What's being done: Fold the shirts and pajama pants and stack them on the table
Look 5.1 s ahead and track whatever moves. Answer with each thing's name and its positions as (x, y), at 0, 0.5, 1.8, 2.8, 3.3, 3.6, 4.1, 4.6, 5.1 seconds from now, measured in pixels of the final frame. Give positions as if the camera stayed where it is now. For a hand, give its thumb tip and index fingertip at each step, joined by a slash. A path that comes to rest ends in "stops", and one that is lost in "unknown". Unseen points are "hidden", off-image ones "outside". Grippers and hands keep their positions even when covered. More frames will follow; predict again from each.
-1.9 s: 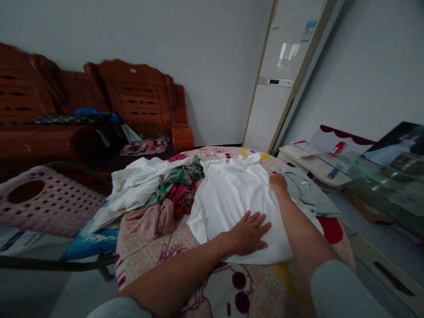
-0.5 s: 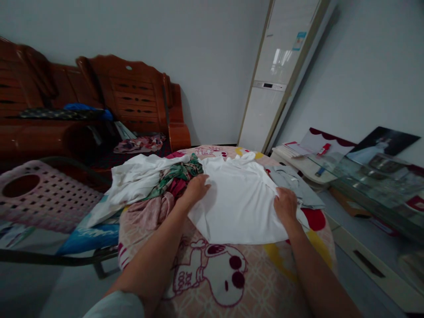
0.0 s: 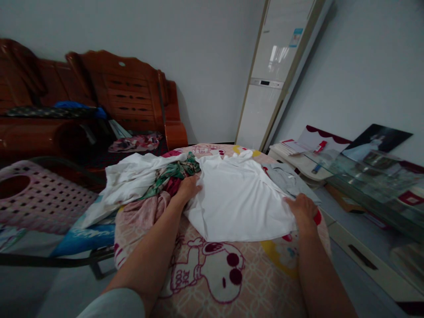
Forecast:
right hand: (284, 197)/(295, 200) (280, 199)/(290, 202) (281, 192)/(286, 186) (202, 237)/(194, 224) (194, 246)/(186, 240) (195, 253)/(185, 248) (195, 255)/(184, 250) (195, 248)/(186, 235) (209, 231)/(204, 208)

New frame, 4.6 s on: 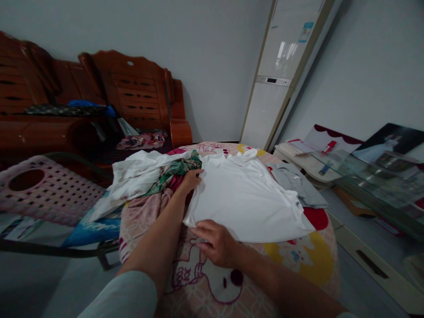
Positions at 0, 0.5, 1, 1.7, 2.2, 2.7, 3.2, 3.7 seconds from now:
white shirt: (240, 193) (241, 193) (241, 192) (243, 192) (243, 193) (251, 193) stops
left hand: (200, 180)/(203, 171) (203, 179)/(204, 172) (209, 171)/(208, 166) (206, 169)/(208, 167) (206, 169)/(207, 166) (226, 171)/(228, 163) (230, 173)/(236, 165) (234, 178)/(238, 170)
right hand: (197, 246)/(189, 233) (211, 229)/(206, 206) (219, 231)/(211, 220) (219, 215)/(219, 217) (217, 220)/(218, 222) (247, 226)/(234, 209) (253, 230)/(238, 208) (248, 210)/(245, 201)

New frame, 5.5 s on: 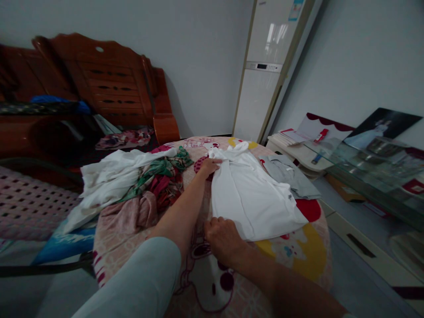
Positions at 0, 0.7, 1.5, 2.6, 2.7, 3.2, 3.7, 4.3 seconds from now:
white shirt: (245, 189) (230, 192) (229, 194) (231, 193) (231, 193) (229, 194) (228, 194) (220, 195)
left hand: (217, 168)/(221, 163) (193, 170)/(201, 162) (222, 179)/(220, 169) (224, 180)/(225, 172) (226, 182)/(228, 174) (229, 184)/(232, 177) (228, 185)/(231, 177) (235, 181)/(231, 171)
right hand: (211, 234)/(208, 234) (186, 250)/(181, 246) (204, 234)/(201, 238) unknown

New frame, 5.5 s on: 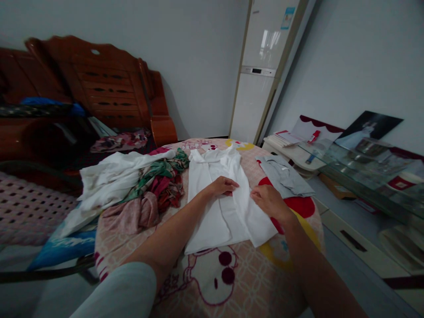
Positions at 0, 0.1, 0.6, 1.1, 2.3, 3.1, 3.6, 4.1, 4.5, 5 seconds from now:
left hand: (238, 190)/(239, 187) (236, 187)/(237, 182) (235, 168)/(235, 162) (225, 169)/(227, 161) (232, 171)/(233, 160) (232, 178)/(234, 172) (226, 179)/(229, 172) (222, 170)/(224, 165) (232, 211)/(229, 212) (227, 241)/(234, 237)
right hand: (252, 195)/(252, 200) (254, 192)/(251, 194) (250, 192)/(251, 195) (254, 192)/(253, 197) (255, 192)/(254, 194) (243, 207)/(236, 203) (241, 204)/(238, 203) (255, 195)/(254, 197) (257, 191)/(256, 195) (258, 190)/(256, 193)

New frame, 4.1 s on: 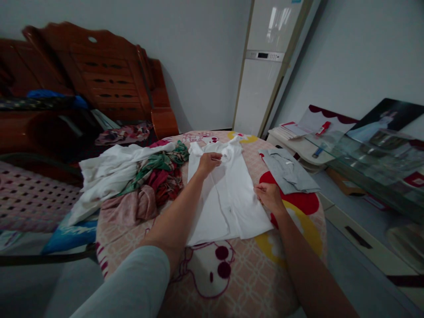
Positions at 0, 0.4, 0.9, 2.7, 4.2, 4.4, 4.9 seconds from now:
left hand: (222, 163)/(224, 158) (231, 206)/(228, 207) (225, 234)/(232, 231) (225, 164)/(228, 160) (229, 182)/(230, 171) (230, 181)/(231, 171) (232, 182)/(233, 173)

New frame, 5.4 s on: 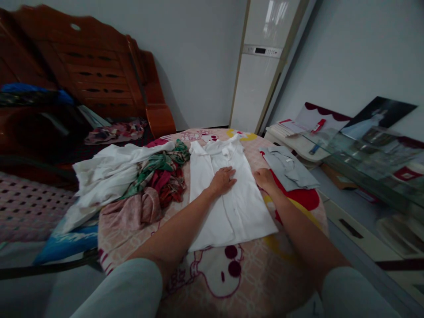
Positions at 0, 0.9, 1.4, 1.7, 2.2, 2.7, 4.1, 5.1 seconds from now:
left hand: (235, 180)/(236, 172) (234, 180)/(236, 171) (208, 165)/(211, 158) (215, 167)/(215, 161) (214, 167)/(211, 163) (218, 171)/(219, 162) (214, 167)/(214, 166) (207, 177)/(208, 168)

